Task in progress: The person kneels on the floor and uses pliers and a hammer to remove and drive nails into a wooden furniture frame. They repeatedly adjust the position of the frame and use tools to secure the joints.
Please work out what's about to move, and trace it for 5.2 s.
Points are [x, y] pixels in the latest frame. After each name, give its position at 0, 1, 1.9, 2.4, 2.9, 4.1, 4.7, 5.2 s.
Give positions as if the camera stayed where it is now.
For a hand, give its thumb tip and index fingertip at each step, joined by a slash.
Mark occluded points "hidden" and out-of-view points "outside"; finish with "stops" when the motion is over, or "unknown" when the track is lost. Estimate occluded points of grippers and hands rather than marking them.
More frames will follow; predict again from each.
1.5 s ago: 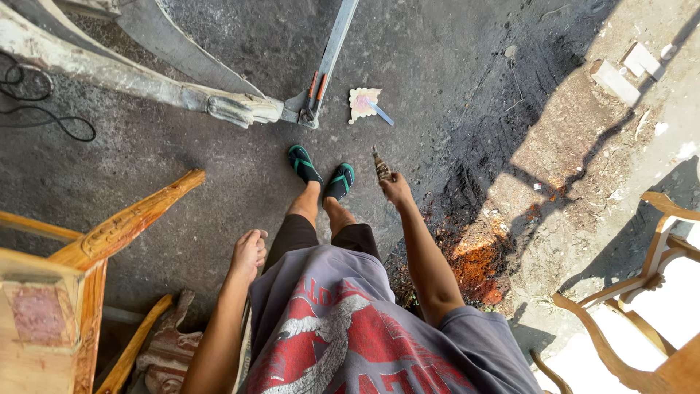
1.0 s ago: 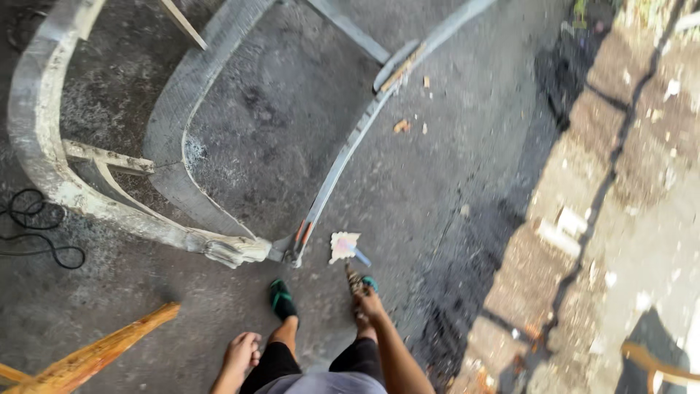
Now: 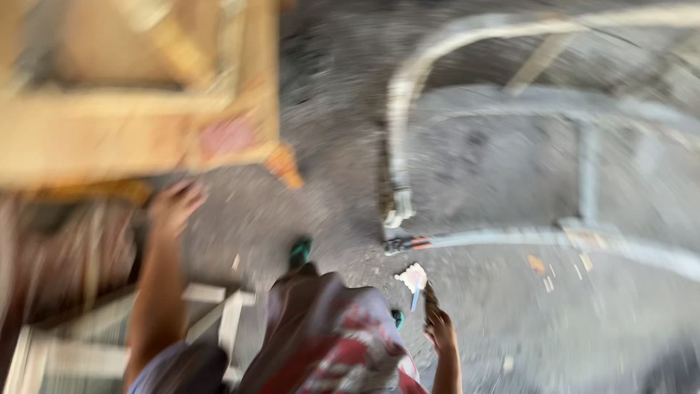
claw hammer with wrapped wooden handle: [430, 300] [376, 312] [378, 323] [371, 323] [375, 319] [370, 318] [388, 284] [386, 283]
left hand: [199, 169]/[202, 166] [199, 105]/[202, 106] [214, 132]/[214, 134] [201, 121]/[202, 124] [190, 113]/[191, 116] [336, 251]/[334, 256] [355, 249]/[352, 249] [366, 231]/[365, 232]
right hand: [413, 307]/[416, 290] [370, 311]/[380, 312] [371, 325]/[381, 327] [367, 323]/[377, 325] [370, 320]/[380, 322] [380, 319]/[393, 320] [408, 280]/[419, 271] [418, 251]/[418, 243]

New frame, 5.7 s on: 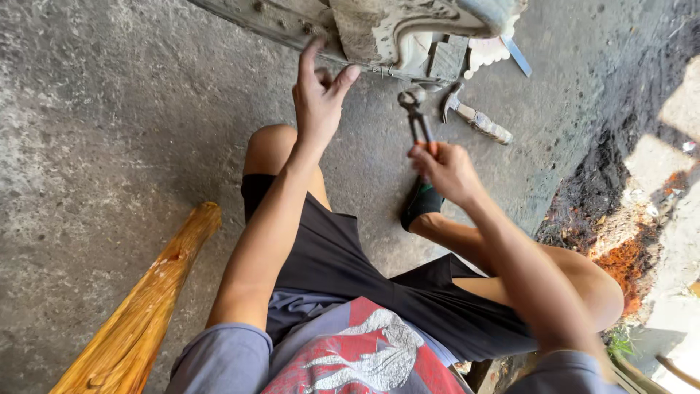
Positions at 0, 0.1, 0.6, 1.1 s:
pincers with orange handles: [419, 126] [405, 125] [395, 108] [397, 106]
left hand: [355, 70]/[325, 44] [359, 66]/[323, 35] [376, 71]/[362, 49] [374, 72]/[355, 60]
right hand: [414, 150]/[417, 158] [400, 146]/[402, 151] [384, 130]/[398, 146] [393, 123]/[401, 143]

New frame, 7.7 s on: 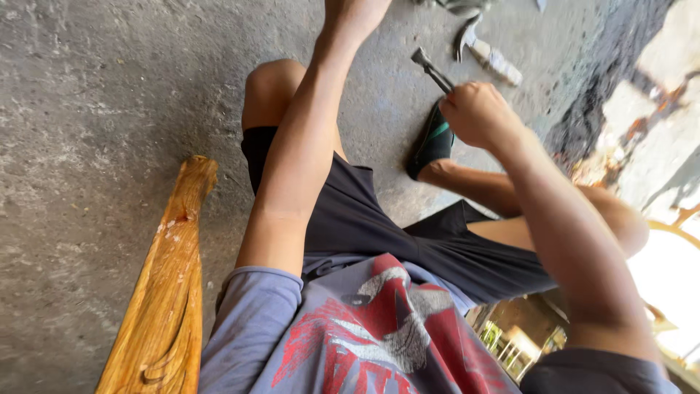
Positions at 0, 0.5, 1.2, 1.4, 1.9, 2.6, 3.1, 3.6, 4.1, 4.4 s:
pincers with orange handles: [436, 77] [580, 82] hidden hidden hidden hidden hidden hidden hidden hidden
bunch of small dark nails: hidden hidden hidden hidden hidden hidden [528, 46] [530, 56] [511, 80] [502, 93]
single small nail: hidden hidden hidden hidden hidden hidden hidden hidden [545, 46] [526, 58]
right hand: [446, 102]/[453, 106] [569, 118]/[569, 121] [487, 118]/[491, 113] [558, 75]/[569, 66] outside outside [598, 49]/[616, 33] [555, 65]/[561, 53] [543, 56]/[545, 53] [536, 63]/[540, 57]

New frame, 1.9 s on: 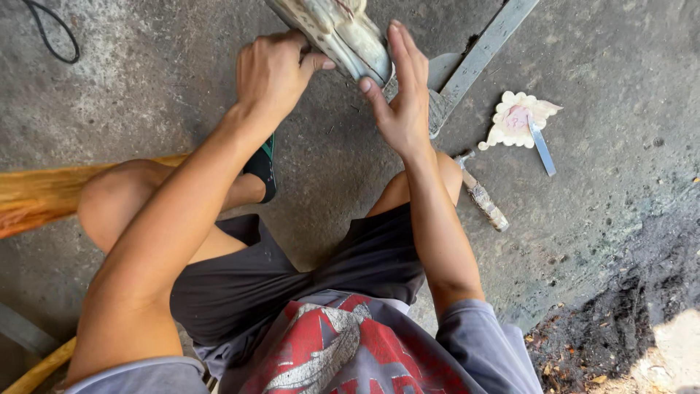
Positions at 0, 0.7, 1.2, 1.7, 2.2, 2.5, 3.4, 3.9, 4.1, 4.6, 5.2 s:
bunch of small dark nails: hidden hidden [361, 143] [387, 161] [382, 179] [380, 189] [381, 183] [382, 180] [383, 177] [381, 172] hidden
single small nail: hidden hidden hidden hidden [410, 162] [400, 167] [403, 172] [413, 171] [397, 169] [397, 172] [398, 176]
left hand: [331, 62]/[308, 53] [328, 53]/[315, 49] [335, 99]/[384, 110] [375, 125]/[418, 126] [389, 146]/[411, 158] [394, 163]/[400, 175] [387, 162]/[400, 166] [359, 139]/[409, 153] [361, 138]/[409, 150] [350, 135]/[403, 144] [389, 174]/[397, 178]
right hand: [360, 82]/[392, 32] [356, 73]/[383, 27] [401, 164]/[409, 155] [392, 172]/[397, 164] [406, 169]/[412, 168] [399, 171]/[405, 169] [407, 179]/[414, 174] [412, 175]/[418, 173] [401, 176]/[410, 164] [383, 183]/[388, 179] [402, 182]/[397, 185]

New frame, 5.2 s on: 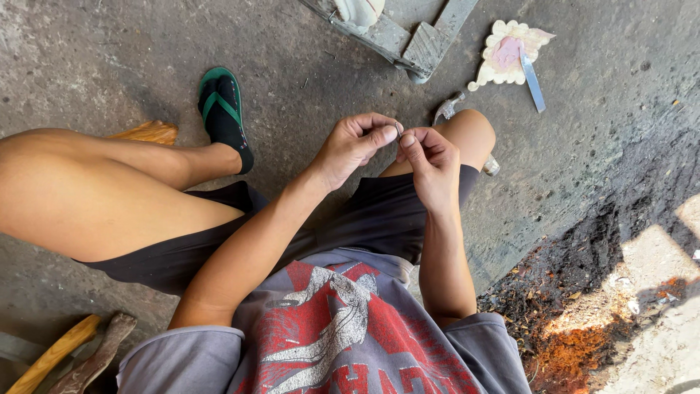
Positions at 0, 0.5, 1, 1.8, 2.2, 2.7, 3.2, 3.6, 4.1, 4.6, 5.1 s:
pincers with orange handles: hidden hidden hidden [563, 218] [395, 176] [349, 157] [325, 163] [318, 156] [311, 159] [309, 156] [315, 159]
single small nail: [399, 131] hidden hidden hidden [360, 122] [349, 126] [337, 132] [332, 123] stops
left hand: [388, 130]/[397, 133] [373, 120]/[375, 120] [356, 103]/[352, 103] [367, 105]/[367, 101] [357, 120]/[355, 121] [338, 118]/[338, 121] [331, 124]/[326, 129] [332, 116]/[331, 118] [326, 120]/[325, 125] [324, 116]/[323, 120] [329, 116]/[328, 119]
right hand: [406, 137]/[399, 141] [492, 136]/[487, 132] [450, 168]/[465, 157] [545, 214]/[536, 208] [390, 197]/[391, 189] [354, 183]/[356, 180] [338, 181]/[343, 185] [337, 172]/[337, 179] [331, 174]/[330, 177] [325, 171]/[324, 165] [328, 168]/[325, 175]

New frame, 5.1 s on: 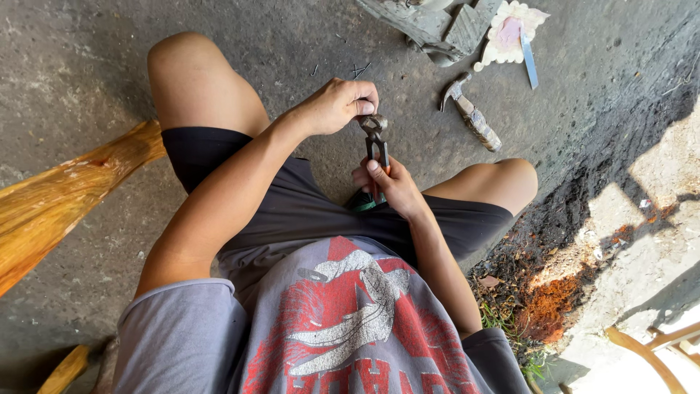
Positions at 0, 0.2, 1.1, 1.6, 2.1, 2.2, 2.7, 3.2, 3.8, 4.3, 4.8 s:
claw hammer with wrapped wooden handle: [471, 115] [471, 115] [471, 115] [471, 115] [465, 112] [465, 113] [518, 109] [508, 92] [503, 82] [527, 102] [454, 107]
pincers with orange handles: [376, 152] [379, 151] [410, 143] [405, 124] [407, 136] stops
single small nail: [371, 115] [374, 112] hidden hidden [483, 46] [485, 44] [479, 37] [476, 38] [482, 26] [479, 36] hidden
left hand: [374, 106]/[371, 108] [376, 104]/[372, 105] [379, 115]/[378, 113] [400, 86]/[401, 86] [477, 49]/[481, 41] [482, 45]/[484, 37] [475, 43]/[474, 37] [472, 41]/[472, 33] [477, 35]/[477, 27] [473, 42]/[474, 34] [381, 143]/[397, 120]
right hand: [372, 160]/[364, 166] [372, 157]/[364, 168] [399, 164]/[412, 152] [389, 140]/[402, 127] [475, 132]/[489, 123] [476, 129]/[486, 124] [507, 146]/[509, 152] [491, 129]/[507, 128] [488, 125]/[503, 133] [504, 136]/[503, 146] [435, 133]/[463, 115]

